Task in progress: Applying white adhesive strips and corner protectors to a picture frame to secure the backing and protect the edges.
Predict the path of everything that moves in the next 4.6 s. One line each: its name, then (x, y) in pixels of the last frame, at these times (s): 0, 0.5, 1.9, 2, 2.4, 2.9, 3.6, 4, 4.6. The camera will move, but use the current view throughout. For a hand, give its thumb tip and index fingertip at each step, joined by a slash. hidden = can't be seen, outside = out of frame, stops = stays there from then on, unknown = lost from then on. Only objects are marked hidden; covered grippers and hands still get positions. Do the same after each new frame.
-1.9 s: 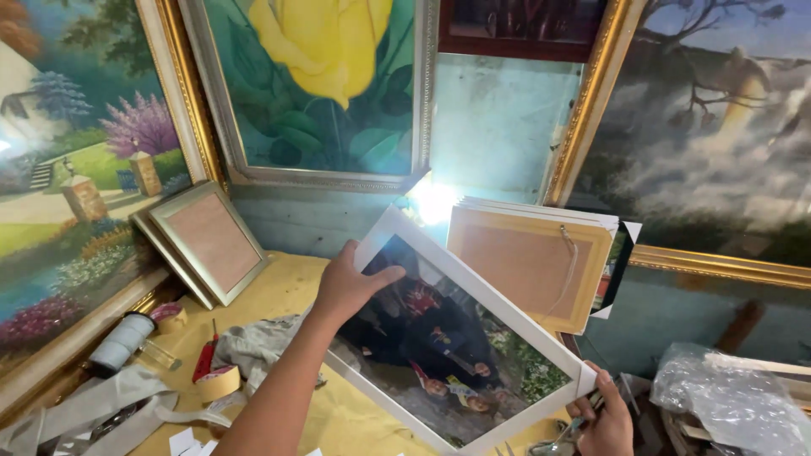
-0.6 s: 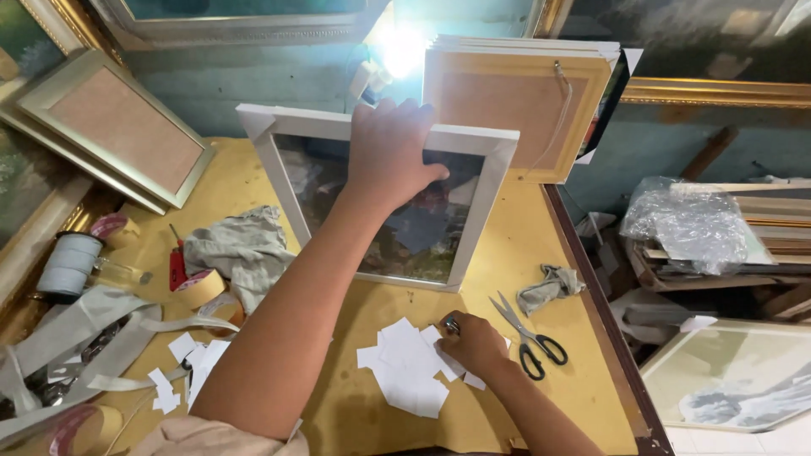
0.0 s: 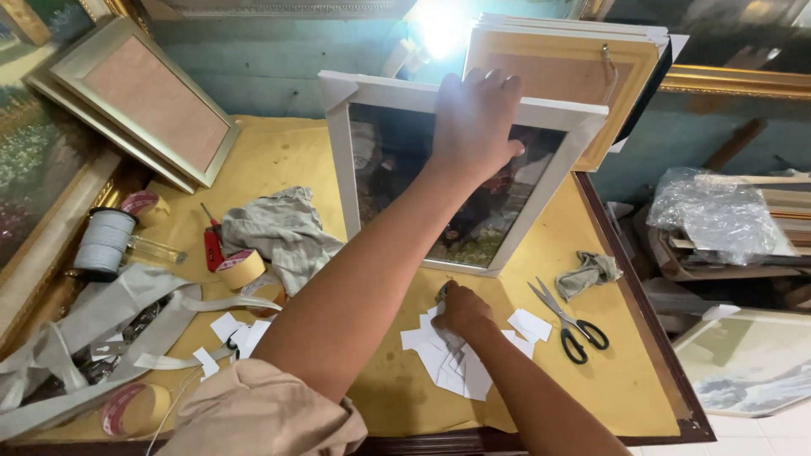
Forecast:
white picture frame with family photo: (450, 180) (442, 181) (508, 196) (505, 194) (518, 182) (508, 182) (495, 191) (481, 216) (485, 369)
metal stapler with blue tips: (444, 298) (529, 297) (619, 187) (617, 183) (615, 178) (651, 155) (630, 227) (647, 283) (663, 346)
white paper corner strip: hidden (517, 319) (621, 121) (620, 121) (625, 108) (626, 114) (630, 129) (643, 183) (638, 379)
pile of white paper pieces: (459, 355) (466, 336) stops
left hand: (522, 147)/(506, 105) (519, 144)/(514, 88) (649, 128)/(612, 114) (643, 125)/(608, 118) (641, 117)/(605, 113) (646, 120)/(598, 113) (636, 131)/(616, 130) (655, 191)/(630, 175) (650, 394)/(651, 389)
right hand: (436, 324)/(448, 297) (509, 296)/(509, 297) (625, 144)/(615, 155) (624, 141)/(616, 147) (607, 163)/(633, 126) (626, 137)/(645, 108) (638, 179)/(621, 169) (648, 234)/(647, 243) (642, 385)/(639, 323)

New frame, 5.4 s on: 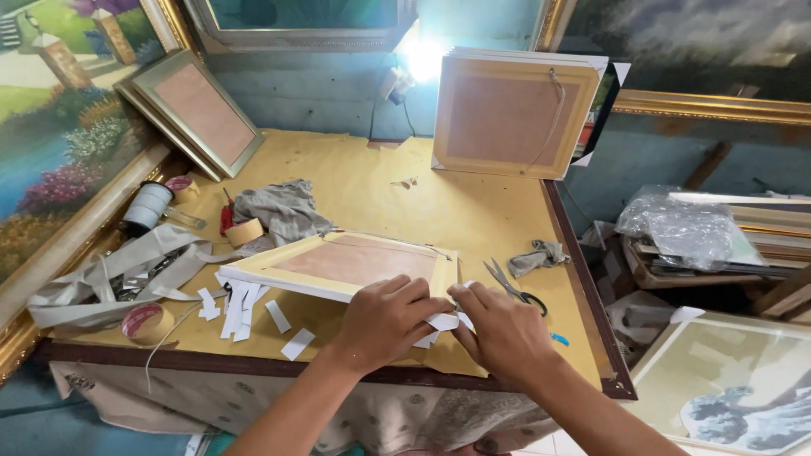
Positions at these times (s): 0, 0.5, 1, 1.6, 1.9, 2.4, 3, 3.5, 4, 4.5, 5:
white picture frame with family photo: (345, 266) (348, 264) (346, 184) (376, 138) (388, 136) (403, 132) (407, 128) (406, 126) (403, 124) (398, 133) (372, 149)
metal stapler with blue tips: (464, 304) (461, 303) (492, 182) (499, 105) (503, 82) (518, 82) (517, 90) (497, 94) (504, 84) (518, 134) (481, 133)
white paper corner strip: (444, 322) (440, 321) (452, 206) (473, 115) (476, 95) (483, 95) (485, 89) (480, 85) (483, 80) (480, 104) (458, 156)
left hand: (442, 317)/(445, 310) (445, 316)/(431, 299) (447, 216)/(442, 178) (464, 117)/(458, 104) (471, 96)/(464, 87) (482, 89)/(466, 85) (483, 82)/(476, 79) (482, 78)/(473, 73) (474, 75)/(475, 67) (468, 93)/(477, 94) (444, 155)/(448, 150)
right hand: (455, 326)/(454, 292) (456, 321)/(457, 299) (471, 179)/(458, 187) (483, 116)/(487, 125) (484, 87)/(483, 89) (493, 92)/(487, 89) (496, 86)/(491, 80) (482, 88)/(481, 75) (480, 83)/(483, 78) (499, 95)/(492, 99) (478, 134)/(488, 158)

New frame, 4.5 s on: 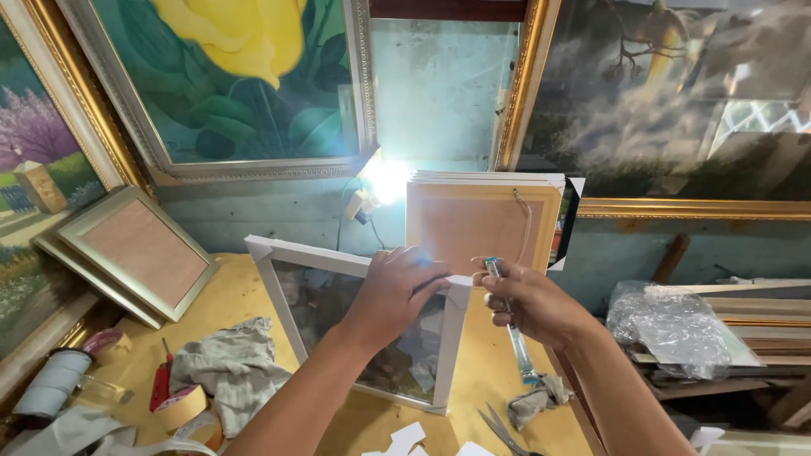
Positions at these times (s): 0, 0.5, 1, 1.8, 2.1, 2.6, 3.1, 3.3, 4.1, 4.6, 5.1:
white picture frame with family photo: (365, 327) (332, 374) (285, 440) outside (291, 449) (362, 348) (431, 301) (458, 294) (389, 368) (391, 373) (386, 366)
metal stapler with blue tips: (509, 319) (467, 327) (424, 449) outside outside (471, 316) (581, 285) (624, 297) (522, 378) (516, 387) (509, 396)
white paper corner strip: (460, 286) (444, 373) outside outside outside (448, 308) (553, 282) (596, 293) (489, 431) (473, 430) (461, 448)
left hand: (444, 276)/(455, 272) (426, 372)/(431, 366) outside outside outside (370, 316)/(348, 292) (366, 254)/(323, 230) (431, 261)/(398, 255) (438, 354)/(415, 320) (242, 348)/(223, 352) (280, 356)/(256, 349)
right hand: (481, 277)/(471, 272) (464, 331)/(479, 356) outside/(398, 430) outside outside (449, 313)/(444, 299) (569, 277)/(551, 272) (613, 292)/(594, 293) (499, 365)/(500, 370) (496, 375)/(509, 398) (493, 382)/(492, 411)

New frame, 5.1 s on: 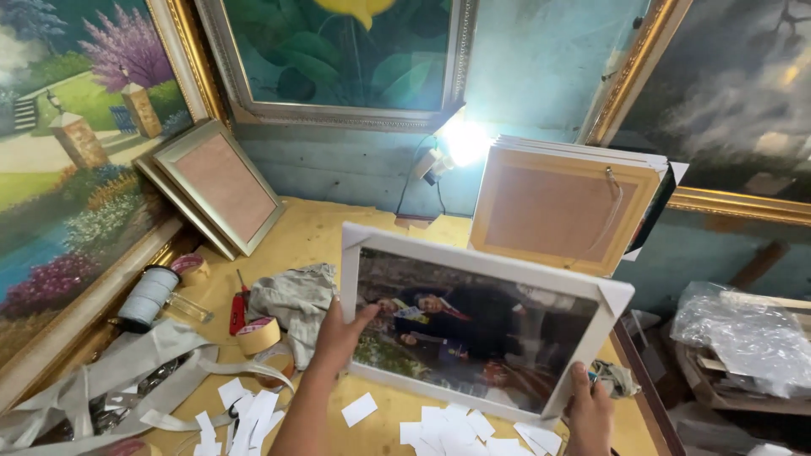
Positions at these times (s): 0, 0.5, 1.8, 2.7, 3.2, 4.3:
white picture frame with family photo: (471, 329) (412, 347) (428, 355) (401, 347) (388, 342) (381, 341)
metal stapler with blue tips: (593, 379) (555, 397) (540, 453) stops
small grey rag: (616, 379) (616, 379) (604, 371) (461, 339) (456, 317) (375, 295)
white paper corner strip: (546, 421) (532, 440) (548, 430) hidden hidden (474, 410)
left hand: (375, 304)/(343, 294) (331, 328)/(334, 327) (299, 332)/(319, 335) (301, 307)/(336, 320) (290, 303)/(324, 315) (273, 305)/(293, 316)
right hand: (580, 362)/(570, 390) (535, 360)/(539, 355) (617, 369)/(599, 360) (431, 329)/(457, 323) (432, 309)/(453, 303) (345, 305)/(366, 284)

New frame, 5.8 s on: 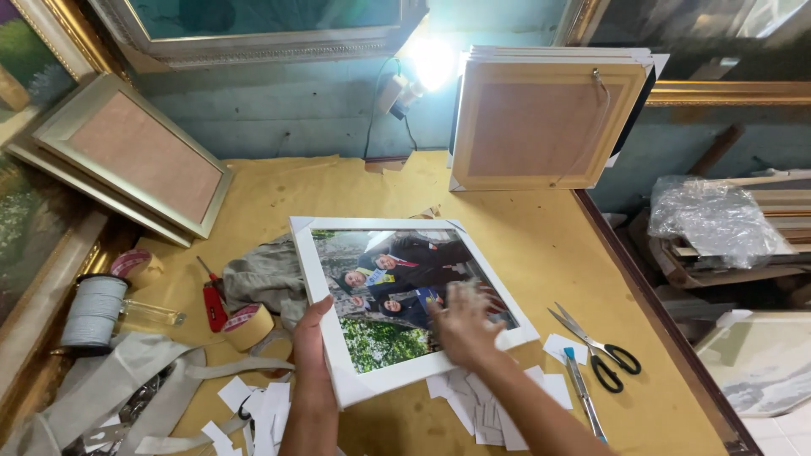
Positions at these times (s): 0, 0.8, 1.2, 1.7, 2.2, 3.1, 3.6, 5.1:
white picture frame with family photo: (405, 298) (405, 300) (408, 302) (401, 303) (402, 305) (416, 304) (408, 308) (397, 323)
small grey rag: (469, 301) (414, 346) (431, 324) (487, 296) (442, 272) (332, 259) (420, 250) (458, 273)
left hand: (332, 297)/(335, 300) (331, 296)/(335, 305) (331, 299)/(338, 304) (327, 303)/(307, 286) (306, 305)/(318, 293) (301, 305)/(336, 291) (298, 313)/(327, 307) (267, 334)/(306, 310)
right hand: (429, 298)/(457, 281) (390, 380)/(389, 332) (396, 344)/(411, 306) (463, 295)/(484, 283) (419, 279)/(430, 257) (305, 293)/(315, 258) (393, 245)/(418, 235) (430, 274)/(452, 263)

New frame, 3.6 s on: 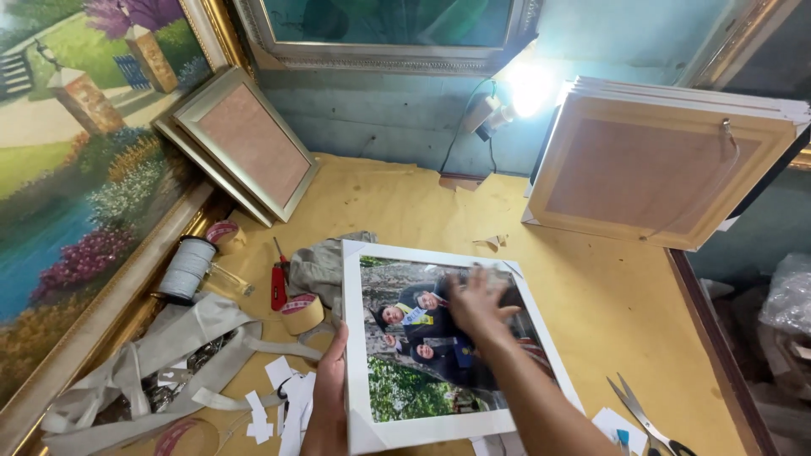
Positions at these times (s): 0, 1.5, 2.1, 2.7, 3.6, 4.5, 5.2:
white picture frame with family photo: (450, 342) (435, 357) (431, 359) (436, 359) (444, 356) (453, 355) (447, 343)
small grey rag: (476, 281) (511, 313) (530, 352) (541, 391) (399, 390) (509, 316) (522, 307)
left hand: (344, 321)/(372, 319) (312, 337)/(352, 320) (333, 337)/(356, 321) (335, 331)/(355, 316) (336, 331)/(371, 321) (325, 332)/(360, 319) (322, 322)/(356, 311)
right hand: (450, 271)/(477, 265) (481, 308)/(507, 301) (502, 344)/(527, 334) (513, 398)/(526, 377) (363, 448)/(372, 382) (479, 317)/(495, 295) (495, 305)/(513, 287)

